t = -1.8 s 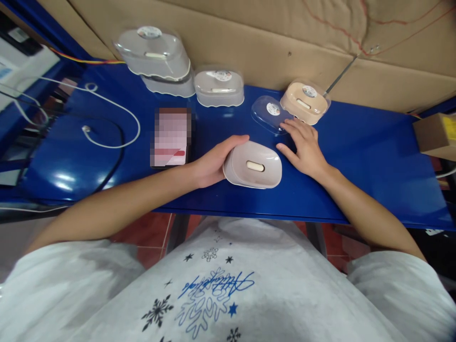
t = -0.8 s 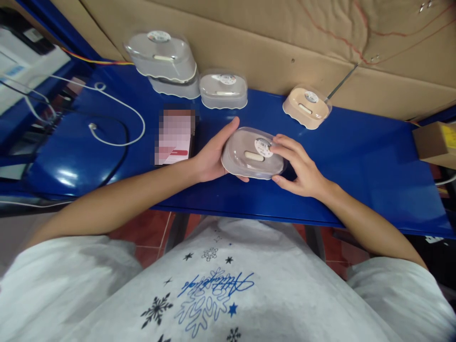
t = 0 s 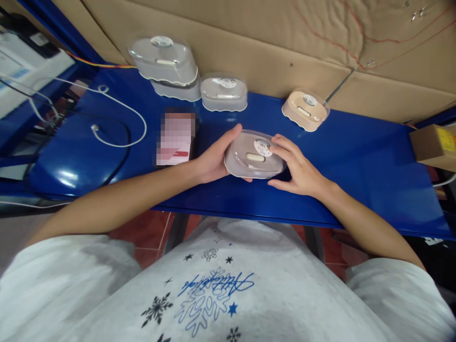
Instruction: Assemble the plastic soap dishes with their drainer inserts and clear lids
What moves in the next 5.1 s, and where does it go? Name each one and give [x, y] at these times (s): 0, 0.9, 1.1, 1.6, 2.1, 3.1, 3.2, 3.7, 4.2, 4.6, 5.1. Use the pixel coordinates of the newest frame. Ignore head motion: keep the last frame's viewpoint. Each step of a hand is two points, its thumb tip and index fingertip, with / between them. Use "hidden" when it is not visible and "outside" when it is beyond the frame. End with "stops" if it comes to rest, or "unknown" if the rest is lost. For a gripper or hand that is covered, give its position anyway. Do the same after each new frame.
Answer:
gray soap dish: [254, 158] [291, 109] stops
clear lid with sticker: [256, 152] [293, 102] stops
peach slotted drainer insert: [305, 112] [305, 112] [312, 113] [321, 106] [261, 156] [260, 169] [260, 162] [267, 154] [275, 152] [271, 151] [272, 151]
clear lid with sticker: [308, 105] [308, 105] [316, 108] [334, 103] [265, 149] [279, 132] [283, 131] stops
cream soap dish base tray: hidden hidden hidden hidden hidden [262, 171] [262, 165] [262, 164] [258, 177] [259, 188] [255, 195]
left hand: [242, 116]/[267, 142] [252, 131]/[263, 158] [254, 133]/[263, 161] [251, 129]/[264, 158] [241, 126]/[263, 148] [247, 147]/[256, 156] [246, 143]/[256, 151] [243, 135]/[258, 145] [239, 166]/[249, 151] [241, 204]/[247, 204] [259, 172]/[259, 176]
right hand: [268, 185]/[267, 147] [305, 129]/[309, 106] [306, 127]/[320, 109] [324, 116]/[345, 100] [270, 172]/[271, 144] [286, 151]/[284, 125] [278, 169]/[273, 136] [276, 166]/[263, 149] [274, 165]/[272, 141] [269, 173]/[267, 145] [262, 215]/[247, 184]

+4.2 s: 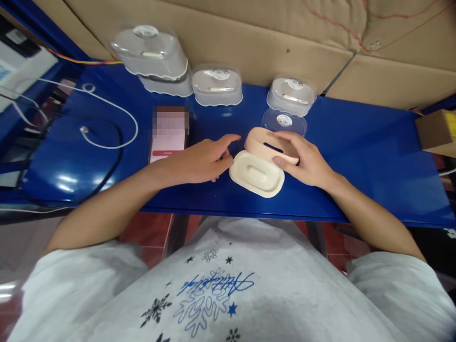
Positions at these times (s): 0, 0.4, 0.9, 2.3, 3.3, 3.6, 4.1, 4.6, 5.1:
peach slotted drainer insert: [272, 147] [268, 147] [268, 146] [269, 148] [258, 153] [250, 146] [251, 162] [253, 170] [252, 165]
clear lid with sticker: [284, 123] [284, 123] [284, 123] [284, 123] [284, 123] [284, 123] [282, 127] [283, 135] [253, 161]
cream soap dish base tray: [256, 174] [258, 185] [254, 192] [218, 108] [250, 165] [251, 148] [252, 164] [254, 170] [255, 167]
left hand: [236, 163]/[246, 147] [240, 202]/[247, 202] [256, 169]/[256, 173] [189, 83]/[218, 77] [253, 137]/[272, 143] [246, 139]/[258, 135] [252, 142]/[259, 146] [257, 149]/[261, 155] [249, 128]/[264, 151]
right hand: [272, 161]/[269, 136] [268, 169]/[264, 139] [261, 213]/[245, 182] [268, 163]/[262, 154] [263, 181]/[249, 170] [266, 178]/[257, 148] [276, 150]/[278, 126] [275, 149]/[282, 123] [263, 188]/[253, 158]

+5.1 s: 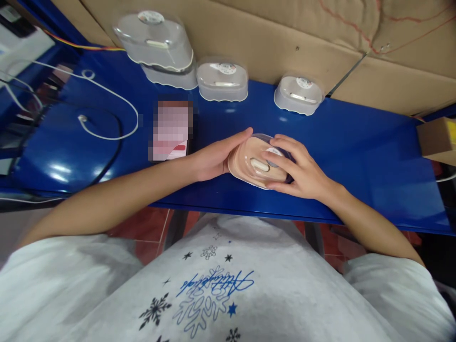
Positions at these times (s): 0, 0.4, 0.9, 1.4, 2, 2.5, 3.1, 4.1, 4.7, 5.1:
peach slotted drainer insert: [258, 163] [261, 162] [262, 159] [263, 154] [279, 132] [267, 154] [270, 131] [265, 166] stops
clear lid with sticker: [261, 159] [265, 158] [264, 154] [266, 149] [282, 122] [271, 149] [276, 119] [269, 153] stops
cream soap dish base tray: [259, 165] [261, 164] [262, 161] [263, 157] [276, 153] [260, 179] [268, 150] hidden hidden hidden
left hand: [256, 125]/[269, 150] [260, 131]/[272, 148] [253, 122]/[269, 142] [261, 136]/[272, 137] [255, 134]/[252, 109] [264, 173]/[256, 123] [254, 169]/[263, 130] [252, 158]/[258, 145] [251, 166]/[264, 144] [249, 157]/[264, 142]
right hand: [266, 187]/[257, 156] [264, 189]/[255, 161] [263, 188]/[260, 148] [263, 184]/[269, 144] [287, 157]/[303, 123] [276, 153]/[274, 151] [289, 142]/[286, 135] [270, 192]/[272, 140] [269, 176]/[269, 147] [269, 179]/[271, 143]

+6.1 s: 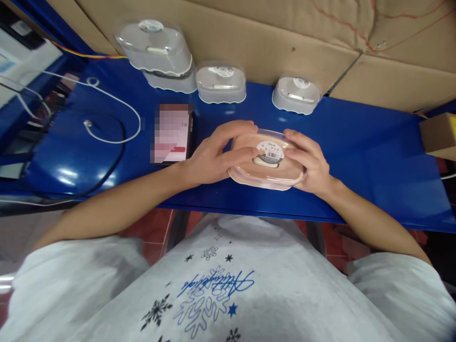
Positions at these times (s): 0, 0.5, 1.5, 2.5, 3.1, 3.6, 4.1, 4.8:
peach slotted drainer insert: [267, 163] [267, 166] [267, 166] [270, 154] [265, 150] [264, 148] stops
clear lid with sticker: [269, 157] [268, 159] [270, 154] [272, 141] [268, 138] [267, 137] [266, 137] [265, 141]
cream soap dish base tray: [266, 164] [266, 166] [266, 165] [269, 154] [265, 150] [264, 149] stops
left hand: [249, 162]/[256, 142] [253, 158]/[263, 139] [250, 161]/[267, 141] [258, 176]/[259, 115] [256, 169]/[260, 115] [257, 170]/[261, 115] [253, 157]/[258, 119] [258, 169]/[258, 123]
right hand: [277, 179]/[290, 154] [276, 182]/[284, 153] [274, 174]/[287, 145] [275, 174]/[290, 136] [287, 173]/[283, 133] [287, 169]/[280, 131] [270, 188]/[281, 129] [274, 176]/[275, 137]

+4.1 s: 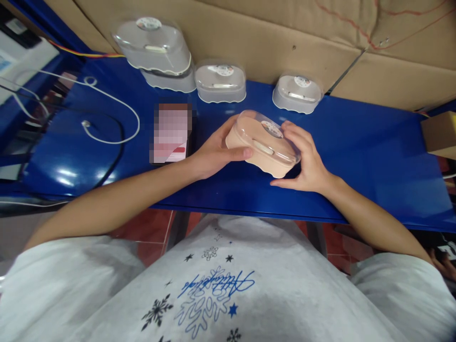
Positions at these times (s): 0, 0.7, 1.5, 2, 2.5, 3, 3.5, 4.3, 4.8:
peach slotted drainer insert: [261, 149] [261, 150] [353, 105] [340, 117] [319, 135] [316, 131] stops
clear lid with sticker: [266, 137] [266, 141] [360, 96] [345, 109] [325, 129] [320, 125] stops
cream soap dish base tray: [261, 150] [261, 152] [352, 107] [339, 118] [318, 138] [313, 133] stops
gray slotted drainer insert: [221, 85] [221, 85] [221, 85] [221, 85] [221, 85] [221, 85] [255, 148] [262, 169] [257, 154]
clear lid with sticker: [221, 75] [221, 75] [221, 75] [221, 75] [221, 75] [221, 75] [255, 140] [255, 123] [255, 111]
left hand: [253, 157]/[259, 118] [258, 169]/[258, 122] [255, 162]/[264, 142] [255, 164]/[263, 154] [256, 169]/[263, 163] [254, 162]/[260, 165] [256, 170]/[265, 130] [252, 184]/[254, 179] [262, 159]/[253, 156]
right hand: [271, 188]/[281, 129] [274, 176]/[275, 136] [356, 113]/[376, 87] [342, 128]/[356, 103] [326, 153]/[330, 123] [232, 111]/[214, 86] [256, 165]/[257, 142] [270, 130]/[261, 125] [267, 180]/[259, 158]

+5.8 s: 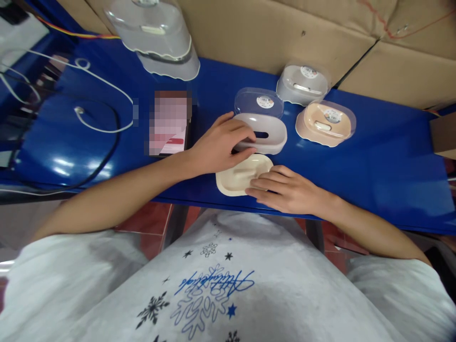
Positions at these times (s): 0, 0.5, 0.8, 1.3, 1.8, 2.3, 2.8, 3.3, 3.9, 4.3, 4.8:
gray slotted drainer insert: [259, 134] [257, 133] [258, 131] [258, 153] [256, 163] [257, 166] [258, 163] [258, 155] [258, 148] [256, 147] [251, 129]
clear lid with sticker: [259, 104] [259, 104] [259, 104] [259, 104] [259, 104] [259, 103] [264, 122] [259, 145] [259, 141] [256, 139] [252, 120]
cream soap dish base tray: [244, 176] [248, 175] [250, 175] [257, 157] [255, 165] [256, 167] [257, 165] [256, 160] [255, 153] [254, 149] hidden
left hand: [252, 150]/[255, 145] [259, 191]/[260, 176] [252, 192]/[270, 180] [251, 171]/[273, 145] [249, 182]/[264, 157] [248, 182]/[264, 160] [250, 180]/[267, 159] [253, 166]/[274, 137] [253, 164]/[268, 134] [257, 157]/[263, 128] [251, 143]/[252, 131]
right hand: [260, 197]/[246, 195] [278, 157]/[279, 157] [273, 155]/[266, 142] [269, 176]/[259, 166] [278, 147]/[270, 121] [271, 143]/[267, 114] [270, 143]/[267, 120] [269, 169]/[260, 155] [265, 168]/[254, 157] [269, 163]/[255, 152] [271, 162]/[259, 158]

